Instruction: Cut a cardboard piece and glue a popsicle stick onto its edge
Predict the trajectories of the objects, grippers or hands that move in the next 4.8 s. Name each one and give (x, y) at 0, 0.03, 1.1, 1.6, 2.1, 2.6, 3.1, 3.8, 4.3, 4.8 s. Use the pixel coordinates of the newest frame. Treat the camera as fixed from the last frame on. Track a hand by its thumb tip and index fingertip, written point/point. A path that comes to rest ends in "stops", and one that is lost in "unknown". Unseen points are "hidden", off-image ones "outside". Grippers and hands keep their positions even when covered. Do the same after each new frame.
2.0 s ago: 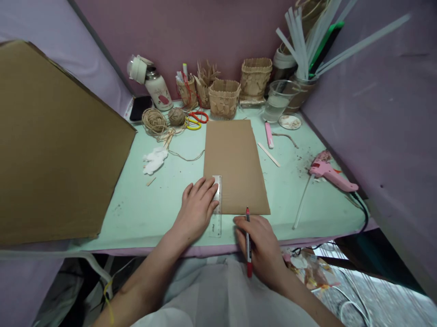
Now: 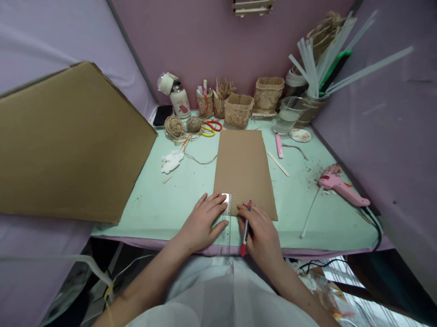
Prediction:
red and silver pen: (246, 229) (246, 229) (246, 228) (246, 229) (246, 228) (268, 222) (310, 206) (253, 196) (251, 196) (254, 194)
right hand: (244, 220)/(236, 213) (244, 220)/(236, 213) (243, 219)/(235, 210) (241, 220)/(236, 210) (241, 219)/(236, 209) (253, 210)/(248, 199) (285, 193)/(282, 192) (239, 193)/(237, 196) stops

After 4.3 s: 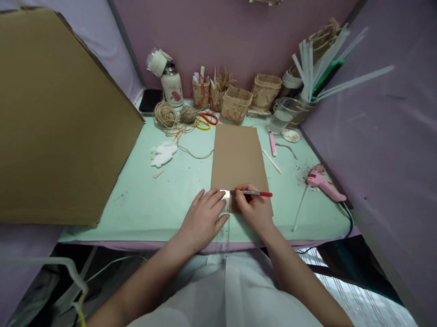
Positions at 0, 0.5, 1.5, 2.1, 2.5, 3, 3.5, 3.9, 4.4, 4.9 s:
clear plastic ruler: (225, 225) (224, 226) (224, 226) (225, 226) (225, 225) (225, 226) (224, 226) (235, 225) (263, 226) (268, 228)
red and silver pen: (252, 193) (255, 191) (253, 190) (251, 191) (251, 191) (251, 191) (290, 209) (305, 225) (302, 231) (298, 236)
left hand: (227, 214)/(228, 204) (227, 214)/(228, 205) (227, 214)/(227, 205) (227, 214)/(228, 205) (227, 214)/(228, 205) (227, 214)/(228, 205) (226, 216)/(228, 204) (238, 215)/(240, 205) (266, 215)/(266, 206) (272, 218)/(270, 209)
right hand: (238, 190)/(236, 193) (240, 189)/(238, 191) (239, 189)/(236, 192) (238, 189)/(235, 193) (238, 189)/(235, 193) (237, 189)/(235, 193) (269, 197)/(265, 198) (283, 212)/(278, 211) (286, 219)/(281, 211) (286, 222)/(280, 211)

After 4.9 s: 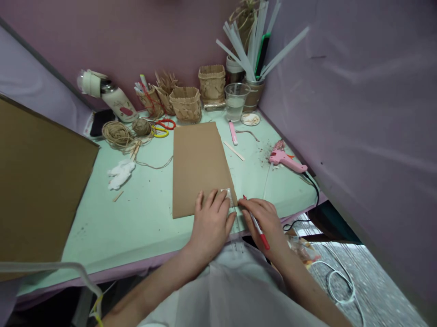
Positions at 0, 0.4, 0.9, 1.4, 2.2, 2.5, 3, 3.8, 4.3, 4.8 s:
clear plastic ruler: (231, 222) (232, 221) (233, 220) (232, 221) (233, 222) (221, 226) (189, 229) (189, 230) (188, 234) (188, 236)
red and silver pen: (256, 223) (257, 223) (258, 223) (257, 225) (268, 247) (250, 260) (212, 258) (213, 257) (213, 260) (212, 262)
left hand: (233, 211)/(232, 202) (233, 211)/(232, 201) (228, 210)/(230, 201) (229, 209)/(230, 202) (228, 211)/(230, 203) (218, 217)/(220, 207) (187, 216)/(192, 203) (186, 214)/(192, 204) (186, 215)/(192, 205) (186, 216)/(192, 208)
right hand: (245, 212)/(237, 202) (245, 211)/(238, 202) (246, 212)/(239, 203) (246, 212)/(237, 204) (250, 234)/(248, 228) (226, 249)/(234, 251) (198, 255)/(197, 255) (198, 256)/(198, 255) (194, 255)/(199, 257) (193, 257)/(199, 257)

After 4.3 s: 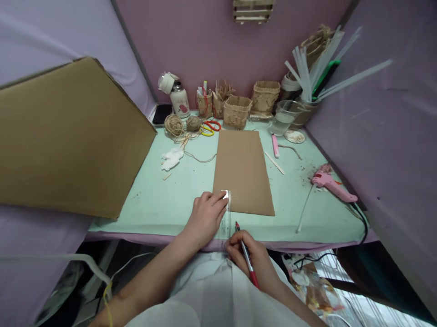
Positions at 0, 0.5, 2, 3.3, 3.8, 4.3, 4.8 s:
red and silver pen: (247, 255) (246, 257) (246, 256) (253, 235) stops
right hand: (229, 245)/(232, 248) (227, 247)/(232, 249) (230, 244)/(230, 246) (240, 218)/(238, 223) stops

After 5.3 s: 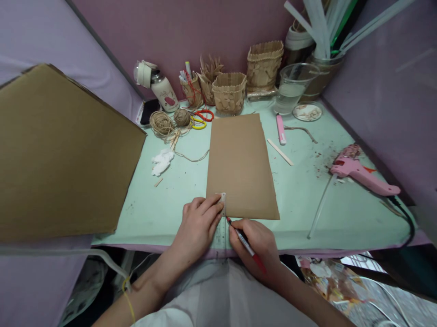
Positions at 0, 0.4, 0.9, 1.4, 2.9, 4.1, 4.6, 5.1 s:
clear plastic ruler: (221, 228) (221, 228) (221, 229) (220, 230) (273, 229) stops
red and silver pen: (247, 245) (247, 245) (247, 246) (253, 274) (306, 279) (306, 275) stops
left hand: (220, 214)/(225, 205) (220, 214)/(225, 205) (220, 214)/(225, 205) (220, 214)/(225, 205) (270, 214)/(273, 202) (269, 216)/(273, 207) stops
right hand: (233, 230)/(231, 233) (234, 230)/(231, 233) (234, 230)/(231, 233) (228, 260)/(234, 265) (278, 266)/(288, 267) (279, 267)/(288, 270) stops

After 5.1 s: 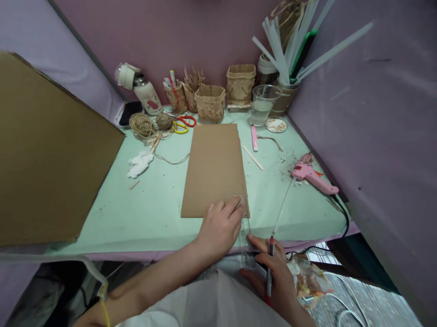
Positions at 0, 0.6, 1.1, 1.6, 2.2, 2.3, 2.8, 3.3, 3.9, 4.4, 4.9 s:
red and silver pen: (270, 268) (269, 268) (268, 268) (268, 268) (272, 271) (284, 274) (271, 189) (266, 187) (264, 188) (265, 189) (268, 238)
left hand: (239, 218)/(243, 207) (239, 216)/(244, 207) (239, 216)/(244, 207) (240, 215)/(244, 206) (241, 216)/(244, 206) (241, 215)/(244, 205) (240, 216)/(244, 206) (239, 216)/(243, 206) (239, 216)/(244, 206) (239, 217)/(243, 207) (233, 223)/(232, 203)
right hand: (247, 264)/(256, 265) (247, 264)/(255, 264) (245, 263)/(254, 265) (243, 264)/(254, 265) (251, 264)/(256, 263) (268, 258)/(264, 251) (258, 188)/(257, 192) (253, 187)/(254, 194) (252, 187)/(253, 195) (251, 189)/(252, 195) (249, 231)/(250, 220)

